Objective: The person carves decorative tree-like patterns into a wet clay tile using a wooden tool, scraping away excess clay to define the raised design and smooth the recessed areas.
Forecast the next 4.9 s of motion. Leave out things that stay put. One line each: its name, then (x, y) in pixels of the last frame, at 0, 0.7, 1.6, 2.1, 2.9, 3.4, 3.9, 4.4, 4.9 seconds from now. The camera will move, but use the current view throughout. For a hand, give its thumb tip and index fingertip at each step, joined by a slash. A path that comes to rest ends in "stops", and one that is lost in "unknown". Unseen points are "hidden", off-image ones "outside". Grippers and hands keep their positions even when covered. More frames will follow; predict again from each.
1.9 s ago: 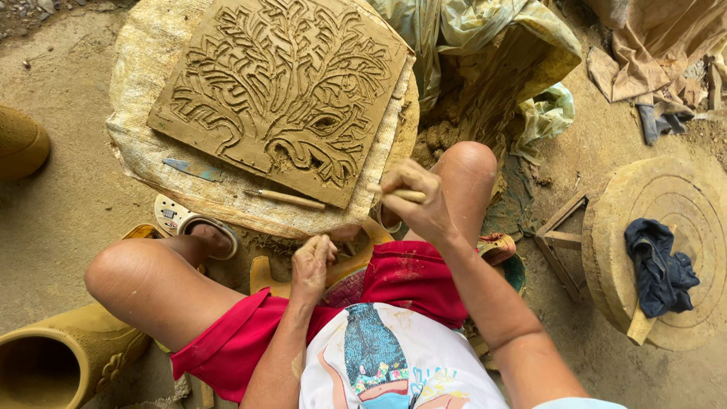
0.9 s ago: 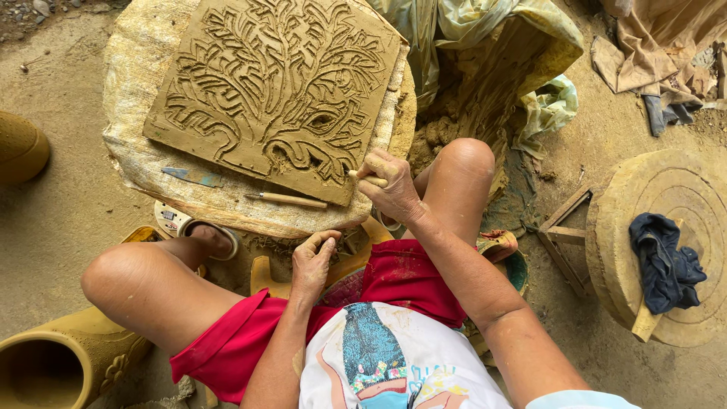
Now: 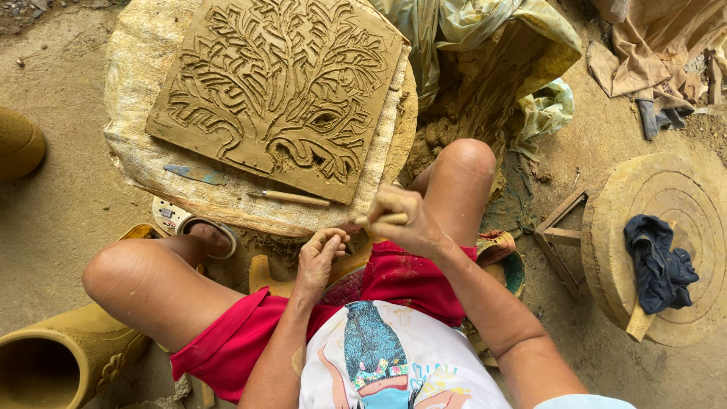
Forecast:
wooden-handled carving knife with dark blade: (383, 219) (414, 200) (408, 179) (382, 167) (415, 191) (388, 224) (374, 183) (350, 226) (370, 216)
left hand: (338, 236)/(345, 233) (340, 241)/(341, 258) (339, 249)/(335, 244) (324, 231)/(328, 246) (349, 251)/(355, 265) (349, 248)/(354, 252) (337, 241)/(327, 236) (333, 240)/(328, 237) (308, 233)/(312, 243)
right hand: (372, 220)/(380, 223) (390, 202)/(396, 202) (384, 173)/(388, 176) (363, 164)/(374, 172) (386, 202)/(392, 197) (370, 233)/(366, 227) (357, 185)/(354, 182) (336, 220)/(340, 213) (354, 206)/(359, 202)

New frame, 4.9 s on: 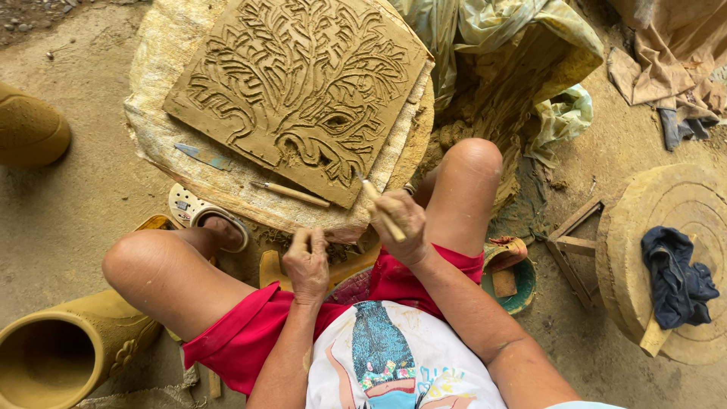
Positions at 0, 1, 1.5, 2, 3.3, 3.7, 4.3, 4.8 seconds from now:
wooden-handled carving knife with dark blade: (383, 210) (378, 228) (288, 228) (300, 197) (225, 168) stops
wooden-handled carving tool with fine tip: (292, 194) (322, 212) (242, 231) (269, 218) (391, 130) (347, 129) (348, 130) (342, 136)
square clay tile with carved tree: (298, 87) (298, 87) (298, 87) (298, 87) (307, 93) (306, 92) (315, 94) (306, 92)
round turntable covered with woven sack: (279, 105) (279, 105) (279, 105) (279, 105) (291, 106) (292, 106) (299, 107) (290, 105)
left hand: (320, 229)/(323, 239) (290, 214)/(292, 193) (238, 233)/(227, 229) (257, 234)/(254, 221) (225, 205)/(207, 202) (196, 182)/(181, 179) (191, 173)/(186, 177) (186, 173)/(183, 174)
right hand: (366, 203)/(371, 199) (370, 245)/(367, 241) (306, 250)/(294, 234) (306, 234)/(299, 202) (364, 148)/(363, 142) (329, 143)/(334, 142) (337, 137)/(339, 135) (334, 142)/(335, 141)

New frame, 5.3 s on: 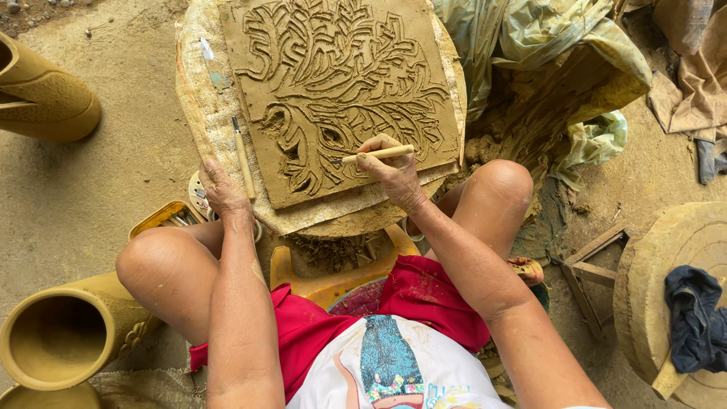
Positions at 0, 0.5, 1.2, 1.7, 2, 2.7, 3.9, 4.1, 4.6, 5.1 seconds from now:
wooden-handled carving tool with fine tip: (378, 153) (377, 189) (378, 170) (376, 170) (375, 173) (375, 174) (347, 222) (346, 220) (347, 219) (409, 211)
left hand: (208, 161)/(206, 161) (210, 160)/(207, 160) (214, 166)/(212, 166) (216, 165)/(213, 167) (214, 163)/(211, 165) (216, 164)/(213, 166) (224, 173)/(212, 176) (224, 174)/(214, 178) (221, 173)/(209, 177) (202, 185)/(188, 182)
right hand: (360, 157)/(361, 154) (356, 185)/(352, 183) (360, 174)/(360, 171) (357, 174)/(355, 174) (356, 175)/(355, 174) (356, 176)/(359, 178) (332, 216)/(337, 198) (331, 214)/(337, 196) (336, 211)/(340, 197) (387, 202)/(386, 195)

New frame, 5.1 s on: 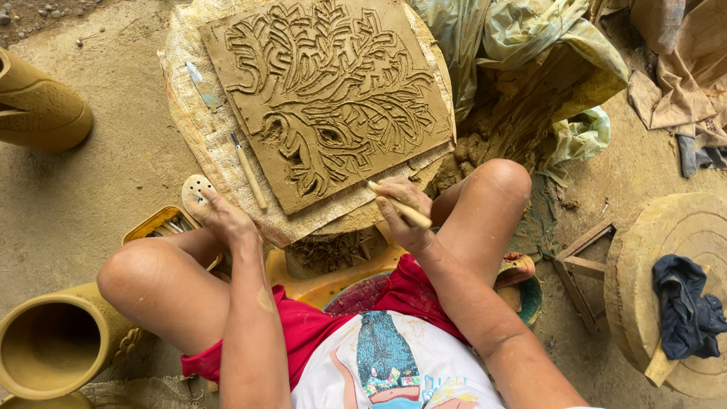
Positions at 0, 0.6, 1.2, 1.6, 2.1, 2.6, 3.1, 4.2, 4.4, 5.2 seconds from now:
wooden-handled carving tool with fine tip: (400, 206) (382, 212) (351, 218) (347, 214) (345, 211) (347, 205) (377, 215) (369, 189) (366, 185) (367, 178)
left hand: (197, 187)/(183, 184) (343, 240)/(341, 232) (336, 234)/(330, 223) (336, 233)/(330, 223) (337, 233)/(332, 222) (338, 233)/(333, 222) (349, 236)/(329, 209) (338, 231)/(336, 221) stops
right hand: (378, 197)/(377, 190) (368, 220)/(363, 220) (337, 206)/(336, 193) (333, 204)/(333, 191) (331, 201)/(331, 190) (334, 193)/(333, 185) (357, 222)/(360, 223) (350, 183)/(349, 179) (347, 179)/(348, 178) (348, 177)/(349, 177)

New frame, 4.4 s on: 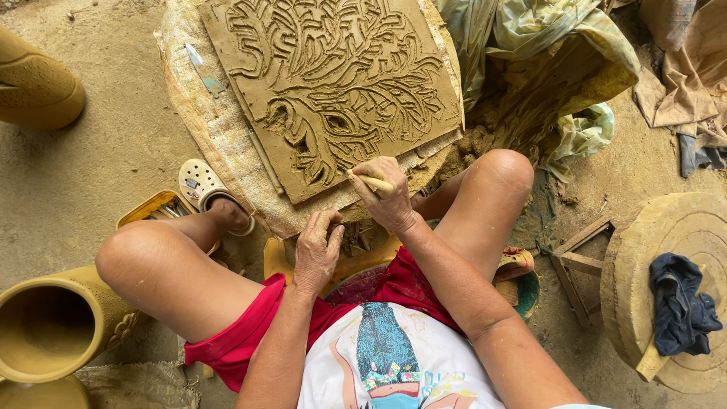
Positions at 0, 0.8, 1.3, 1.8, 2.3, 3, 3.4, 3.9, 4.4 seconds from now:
wooden-handled carving tool with fine tip: (371, 182) (372, 175) (373, 183) (369, 184) (370, 216) (385, 139) (373, 142) stops
left hand: (341, 228)/(339, 218) (341, 229)/(336, 217) (340, 228)/(336, 217) (340, 229)/(336, 219) (347, 230)/(338, 218) (337, 231)/(337, 227) (337, 230)/(330, 225) (329, 228)/(325, 227) (328, 226)/(323, 224)
right hand: (352, 176)/(353, 174) (352, 174)/(353, 173) (352, 177)/(352, 175) (349, 179)/(350, 175) (353, 223)/(358, 224) (361, 143)/(361, 142) (351, 146)/(353, 146) (343, 148)/(347, 150) (344, 150)/(349, 152)

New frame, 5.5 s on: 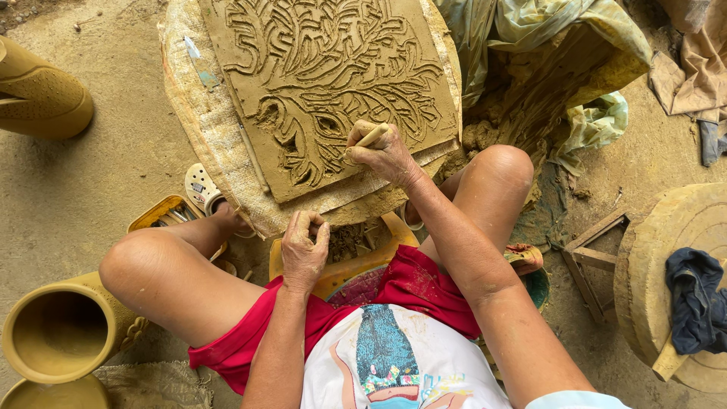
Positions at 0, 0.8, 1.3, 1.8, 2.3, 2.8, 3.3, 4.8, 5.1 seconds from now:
wooden-handled carving tool with fine tip: (368, 139) (353, 221) (372, 203) (343, 198) (343, 198) (344, 196) (353, 198) (372, 211) (402, 160)
left hand: (326, 224)/(320, 224) (333, 228)/(329, 218) (340, 228)/(335, 233) (352, 239)/(350, 229) (355, 241)/(353, 229) (355, 239)/(352, 232) (353, 239)/(350, 236) (342, 237)/(339, 231) (341, 234)/(337, 234)
right hand: (348, 151)/(353, 151) (329, 230)/(335, 227) (346, 202)/(344, 191) (334, 194)/(336, 181) (338, 193)/(337, 181) (341, 191)/(338, 179) (348, 194)/(345, 181) (363, 222)/(358, 216) (382, 161)/(384, 156)

